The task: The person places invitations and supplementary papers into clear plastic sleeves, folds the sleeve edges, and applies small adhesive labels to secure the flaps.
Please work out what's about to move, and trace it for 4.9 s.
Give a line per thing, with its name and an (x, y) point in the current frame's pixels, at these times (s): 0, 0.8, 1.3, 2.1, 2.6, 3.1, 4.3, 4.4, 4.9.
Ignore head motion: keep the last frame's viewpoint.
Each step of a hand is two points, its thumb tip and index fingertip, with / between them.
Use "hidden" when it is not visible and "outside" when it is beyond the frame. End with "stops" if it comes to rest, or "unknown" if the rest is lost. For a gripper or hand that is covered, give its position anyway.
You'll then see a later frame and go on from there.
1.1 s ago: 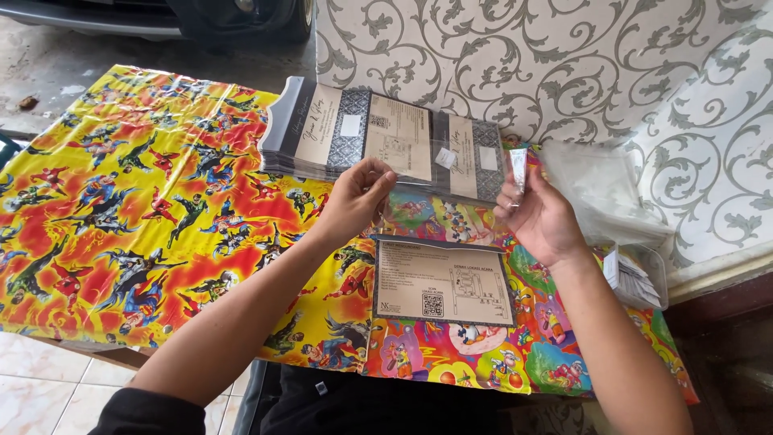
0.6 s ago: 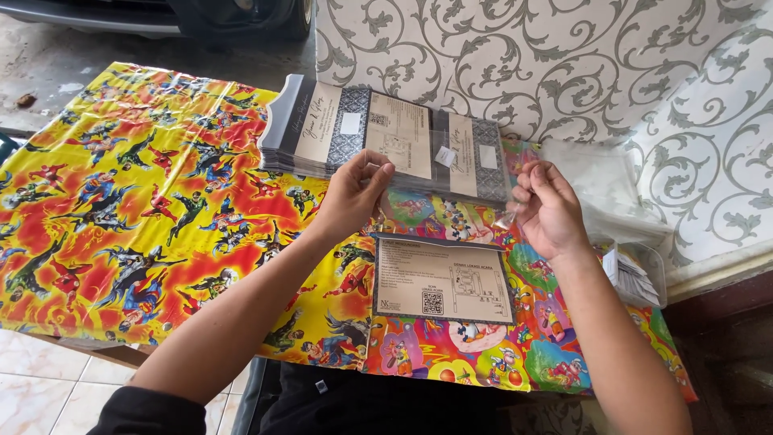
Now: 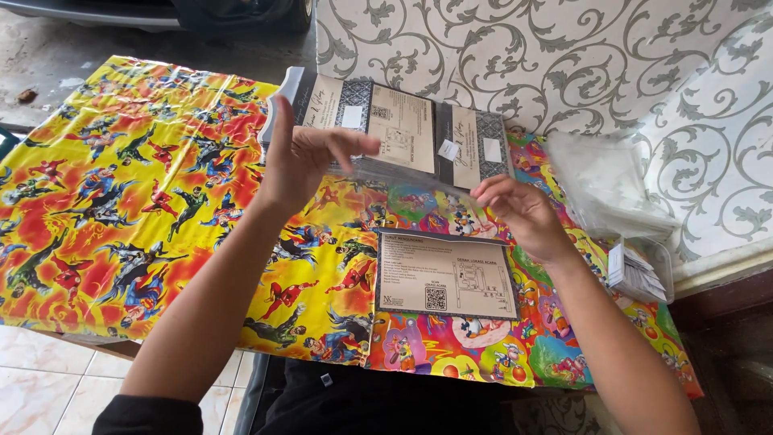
clear plastic sleeve: (413, 181) (407, 245) (360, 243) (360, 267) (363, 266) (364, 255) stops
folded beige and navy invitation card: (446, 274) (446, 274) (499, 265) (499, 289) (498, 278) (493, 272) (496, 264) (498, 269) (484, 264)
left hand: (273, 102)/(348, 173) (407, 249)/(414, 231) (420, 259)/(404, 232) (422, 287)/(435, 245) (426, 295)/(433, 237) (430, 297)/(429, 235) (416, 278)/(425, 230) stops
right hand: (493, 198)/(481, 198) (466, 232)/(463, 222) (495, 235)/(493, 226) (489, 241)/(480, 245) (487, 235)/(471, 231) (492, 235)/(475, 232) (493, 223)/(478, 220) (491, 229)/(476, 225) (485, 225)/(470, 221)

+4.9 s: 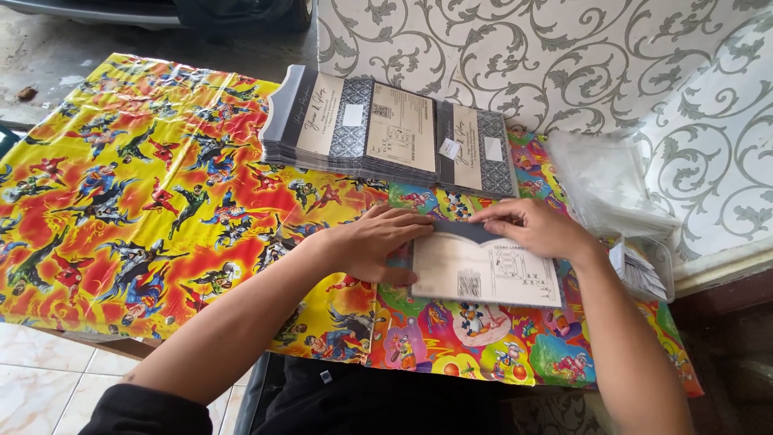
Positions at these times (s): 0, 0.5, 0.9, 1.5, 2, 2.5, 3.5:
clear plastic sleeve: (365, 248) (364, 242) (368, 237) (380, 238) (385, 245) (388, 246) (414, 232)
folded beige and navy invitation card: (486, 262) (486, 256) (478, 253) (462, 251) (448, 254) (447, 255) (418, 231)
left hand: (416, 279)/(432, 229) (421, 274)/(433, 220) (422, 277)/(433, 218) (433, 282)/(440, 219) (430, 281)/(431, 228) (431, 280)/(430, 225) (446, 260)/(442, 196)
right hand: (486, 223)/(471, 219) (490, 222)/(474, 214) (489, 216)/(474, 209) (478, 214)/(468, 208) (482, 244)/(486, 223) (491, 241)/(498, 233) (487, 199)/(472, 187)

